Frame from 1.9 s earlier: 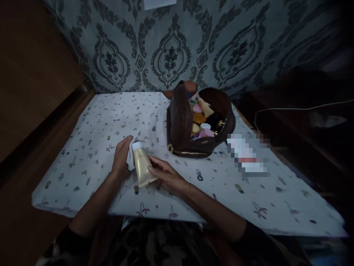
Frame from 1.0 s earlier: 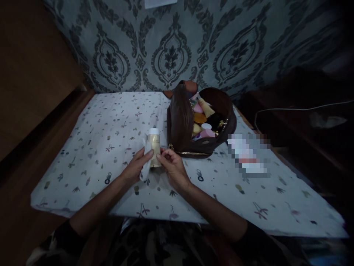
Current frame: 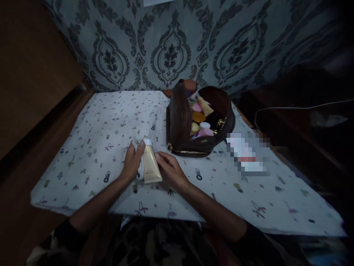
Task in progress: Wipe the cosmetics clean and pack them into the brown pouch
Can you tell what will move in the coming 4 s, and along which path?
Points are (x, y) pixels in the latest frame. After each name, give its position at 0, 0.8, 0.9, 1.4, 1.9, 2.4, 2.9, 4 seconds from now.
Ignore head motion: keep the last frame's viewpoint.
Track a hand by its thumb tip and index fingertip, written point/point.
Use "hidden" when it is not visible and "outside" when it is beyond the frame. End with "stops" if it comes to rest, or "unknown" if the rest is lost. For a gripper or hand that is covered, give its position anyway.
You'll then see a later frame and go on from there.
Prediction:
cream-colored tube with white cap: (150, 163) (152, 161) (153, 160) (152, 159) (155, 165) (206, 127) (204, 108) (204, 114)
white wipe: (140, 164) (139, 160) (139, 162) (140, 176) (136, 179) (142, 175) (139, 172) (138, 170)
left hand: (144, 141)/(145, 147) (142, 138)/(151, 148) (144, 140)/(155, 150) (162, 156)/(161, 157) (157, 162)/(156, 160) (158, 160)/(156, 164) (152, 154)/(149, 161) (148, 143)/(149, 162)
right hand: (154, 154)/(152, 164) (157, 157)/(155, 148) (158, 158)/(157, 147) (154, 167)/(159, 146) (160, 173)/(165, 150) (232, 114)/(227, 94) (206, 91)/(210, 94) (227, 81)/(221, 90)

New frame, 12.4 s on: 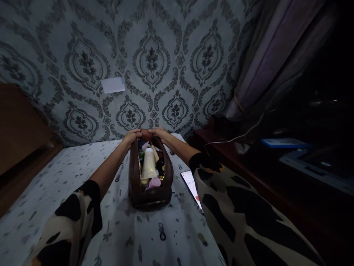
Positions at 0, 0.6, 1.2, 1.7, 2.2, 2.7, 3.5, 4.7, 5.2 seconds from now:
brown zippered pouch: (150, 174) (150, 173) (150, 173) (150, 172) (149, 174) (146, 180) (143, 182) (144, 178) (146, 175)
left hand: (142, 130)/(142, 130) (146, 132)/(145, 127) (145, 132)/(145, 127) (145, 138)/(147, 136) (144, 143)/(147, 138) (142, 153)/(144, 144) (137, 159)/(141, 148) (133, 136)/(134, 135) (143, 135)/(141, 136)
right hand: (148, 125)/(148, 126) (149, 128)/(151, 125) (150, 131)/(150, 128) (150, 137)/(149, 134) (155, 143)/(152, 139) (160, 157)/(154, 164) (158, 169)/(156, 172) (157, 175)/(158, 161) (157, 179)/(159, 162)

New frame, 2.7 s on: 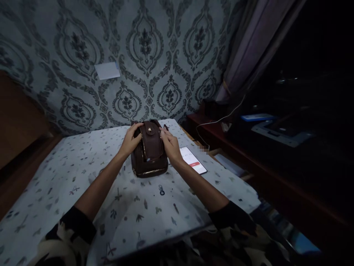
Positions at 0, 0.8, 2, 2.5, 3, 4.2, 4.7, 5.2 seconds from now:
left hand: (143, 132)/(144, 124) (139, 136)/(142, 127) (133, 118)/(134, 119) (141, 119)/(139, 121) unknown
right hand: (159, 131)/(154, 139) (157, 141)/(156, 144) (157, 147)/(157, 136) stops

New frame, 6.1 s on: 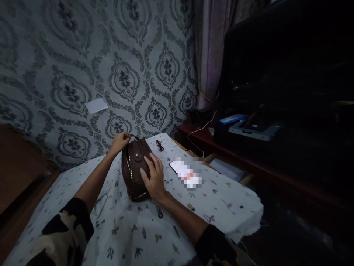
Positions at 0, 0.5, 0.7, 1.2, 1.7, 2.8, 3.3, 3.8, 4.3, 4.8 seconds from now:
left hand: (129, 138)/(129, 139) (139, 134)/(138, 137) (138, 134)/(137, 137) (133, 138)/(132, 138) (127, 140)/(128, 142) (138, 139)/(137, 141) (137, 147)/(138, 148) (125, 148)/(127, 146) (125, 151)/(126, 154) (139, 148)/(141, 143)
right hand: (143, 169)/(143, 156) (142, 169)/(143, 157) (144, 168)/(143, 156) (137, 173)/(142, 159) (136, 177)/(137, 162) (134, 180)/(137, 164) (134, 179)/(136, 162) (135, 178)/(137, 164) (135, 177)/(137, 163) (136, 183)/(140, 164)

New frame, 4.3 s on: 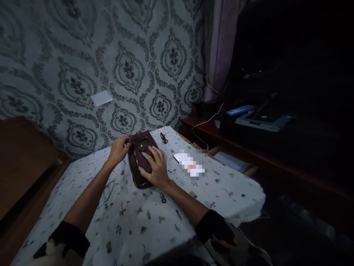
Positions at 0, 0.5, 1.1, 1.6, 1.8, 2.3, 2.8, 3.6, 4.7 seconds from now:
left hand: (130, 142)/(131, 145) (143, 139)/(145, 134) (145, 143)/(146, 144) (130, 145)/(133, 143) (129, 147)/(134, 145) (135, 158)/(138, 157) (148, 150)/(150, 142) (148, 140)/(147, 141) (150, 144)/(149, 146)
right hand: (140, 166)/(142, 153) (141, 171)/(145, 154) (143, 171)/(146, 155) (143, 170)/(155, 149) (144, 169)/(154, 149) (146, 168)/(152, 151) (148, 167)/(151, 152) (148, 168)/(150, 153) (148, 166)/(156, 148)

